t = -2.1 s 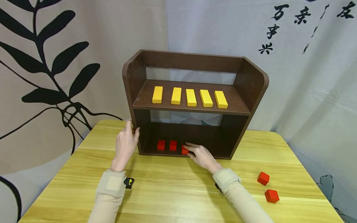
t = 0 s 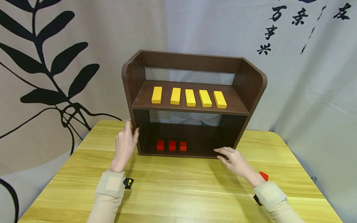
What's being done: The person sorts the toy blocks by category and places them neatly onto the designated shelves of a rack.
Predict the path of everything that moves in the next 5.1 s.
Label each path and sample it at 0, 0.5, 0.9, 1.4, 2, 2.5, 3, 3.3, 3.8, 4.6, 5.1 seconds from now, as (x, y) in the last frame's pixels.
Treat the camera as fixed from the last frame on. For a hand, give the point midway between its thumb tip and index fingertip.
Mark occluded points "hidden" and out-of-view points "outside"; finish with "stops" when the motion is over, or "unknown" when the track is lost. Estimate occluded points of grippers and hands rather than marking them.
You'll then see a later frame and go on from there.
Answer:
red cube block: (264, 177) (264, 177) (264, 177) (263, 178) (262, 177) (256, 172) (243, 165) (233, 162) (219, 158) (207, 151) (202, 150)
right hand: (212, 154) (242, 166) (250, 174) (256, 177) (255, 176) (251, 170) (238, 165) (229, 161) (214, 157) (203, 150) (197, 149)

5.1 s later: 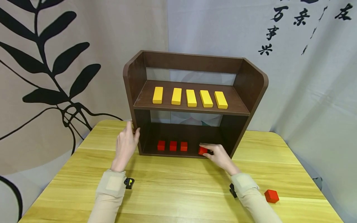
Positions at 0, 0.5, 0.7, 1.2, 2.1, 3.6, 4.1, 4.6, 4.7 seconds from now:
red cube block: (203, 151) (200, 151) (199, 151) (198, 151) (194, 147) stops
red cube block: (272, 196) (272, 196) (272, 196) (272, 196) (272, 196) (272, 196) (272, 196) (267, 193) (265, 192)
right hand: (198, 150) (195, 150) (194, 150) (196, 152) (193, 152) (249, 180) (264, 195) (260, 194) (258, 192)

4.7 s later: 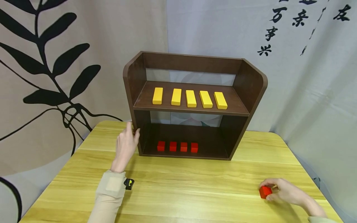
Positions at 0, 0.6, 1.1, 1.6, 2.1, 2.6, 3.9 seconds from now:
red cube block: (265, 192) (250, 181) (236, 168) (225, 155) (214, 150) (209, 150) (206, 151)
right hand: (258, 192) (244, 180) (230, 167) (220, 154) (208, 149) (202, 149) (204, 154)

